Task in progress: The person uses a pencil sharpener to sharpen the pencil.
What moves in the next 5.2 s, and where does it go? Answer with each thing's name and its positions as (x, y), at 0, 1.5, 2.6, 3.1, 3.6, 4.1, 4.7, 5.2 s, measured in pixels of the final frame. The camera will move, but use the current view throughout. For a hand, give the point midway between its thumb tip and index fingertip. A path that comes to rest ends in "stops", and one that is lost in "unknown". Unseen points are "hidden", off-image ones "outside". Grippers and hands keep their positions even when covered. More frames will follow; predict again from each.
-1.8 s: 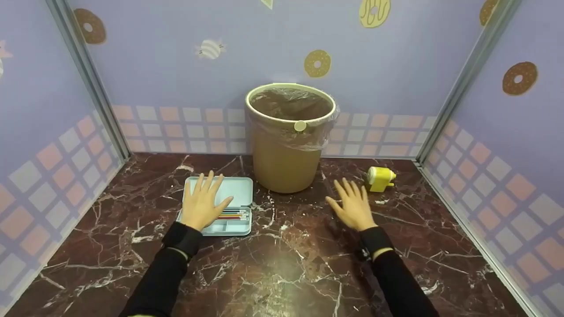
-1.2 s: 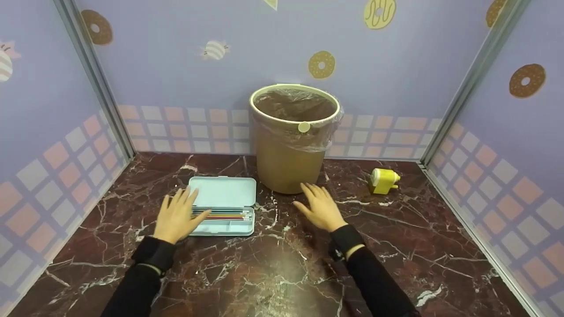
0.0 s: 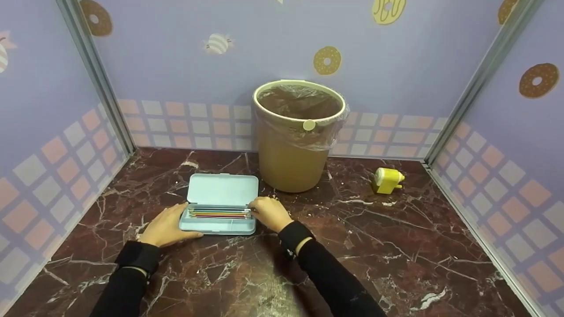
yellow pencil: (220, 213) (220, 213) (220, 213) (220, 214) (227, 210) (251, 208) (281, 210) (298, 211)
right hand: (247, 207) (247, 210) (248, 210) (248, 209) (256, 210) (273, 215) (301, 224) (315, 228)

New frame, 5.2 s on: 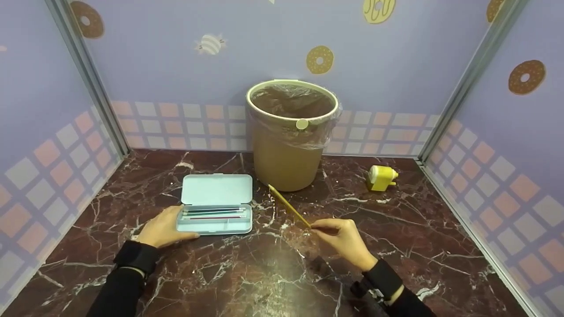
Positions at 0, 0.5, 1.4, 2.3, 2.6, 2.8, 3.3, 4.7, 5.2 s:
yellow pencil: (292, 209) (295, 206) (290, 206) (290, 209) (290, 210) (293, 213) (296, 224) (296, 235) (297, 231)
left hand: (191, 217) (196, 212) (287, 217) (296, 221) (295, 222) (292, 227) (280, 235) (278, 235) (271, 233)

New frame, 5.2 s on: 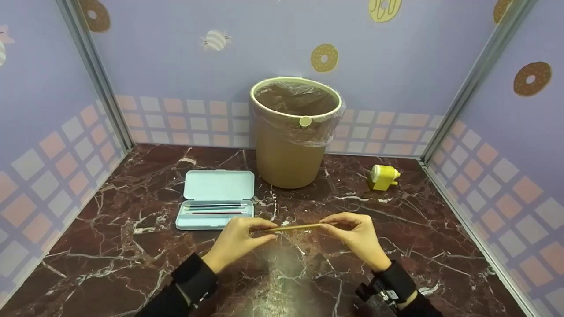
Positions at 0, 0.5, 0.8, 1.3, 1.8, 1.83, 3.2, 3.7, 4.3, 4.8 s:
yellow pencil: (298, 227) (296, 231) (299, 232) (296, 233) (292, 234) (292, 234) (298, 236) (297, 236) (294, 237) (288, 238)
yellow hand-crank pencil sharpener: (383, 177) (383, 177) (383, 177) (383, 177) (383, 177) (383, 177) (383, 175) (382, 176) (382, 177) (372, 186)
left hand: (272, 229) (270, 231) (269, 230) (264, 231) (262, 232) (262, 232) (267, 234) (266, 234) (263, 235) (258, 237)
right hand: (319, 222) (320, 226) (326, 224) (356, 201) (387, 181) (388, 180) (387, 172) (387, 172) (385, 173) (376, 183)

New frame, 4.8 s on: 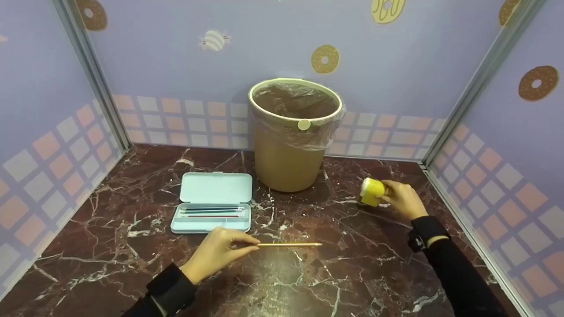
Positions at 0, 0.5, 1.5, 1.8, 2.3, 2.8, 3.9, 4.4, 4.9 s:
yellow pencil: (285, 245) (277, 245) (273, 250) (271, 253) (266, 255) (266, 254) (267, 255) (268, 255) (272, 255)
yellow hand-crank pencil sharpener: (372, 192) (349, 223) (321, 254) (316, 256) (308, 260) stops
left hand: (254, 243) (249, 243) (244, 248) (243, 250) (239, 252) (239, 252) (241, 253) (242, 254) (250, 254)
right hand: (376, 188) (353, 216) (326, 246) (320, 248) (312, 252) stops

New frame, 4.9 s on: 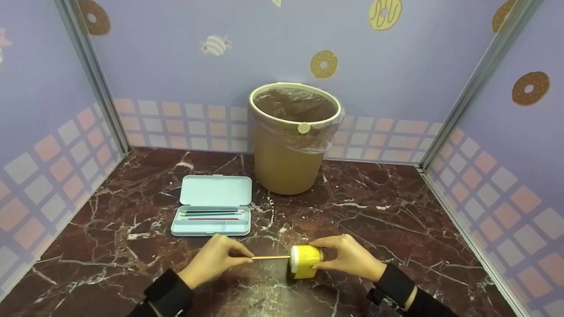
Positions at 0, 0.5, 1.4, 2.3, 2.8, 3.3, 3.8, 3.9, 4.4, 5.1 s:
yellow pencil: (272, 257) (272, 257) (266, 255) (244, 256) stops
yellow hand-crank pencil sharpener: (305, 262) (304, 261) (301, 260) (287, 259) stops
left hand: (251, 256) (250, 255) (259, 250) (282, 261) stops
right hand: (308, 253) (306, 252) (304, 252) (289, 252) (288, 252) (289, 252) (301, 258) (301, 261) (300, 263) (301, 271)

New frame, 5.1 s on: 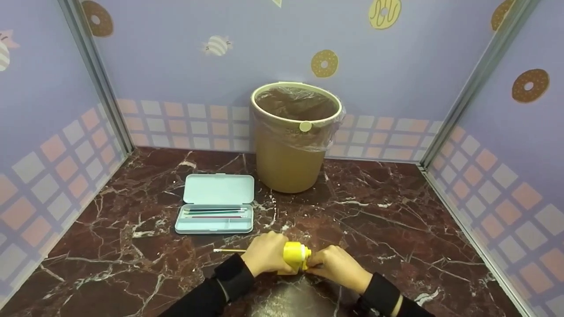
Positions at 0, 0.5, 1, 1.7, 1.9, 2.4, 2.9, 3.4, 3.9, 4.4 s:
right hand: (303, 267) (309, 275) (308, 271) (311, 260) (310, 257) (310, 249) (309, 242) (308, 238) (309, 235) (307, 232)

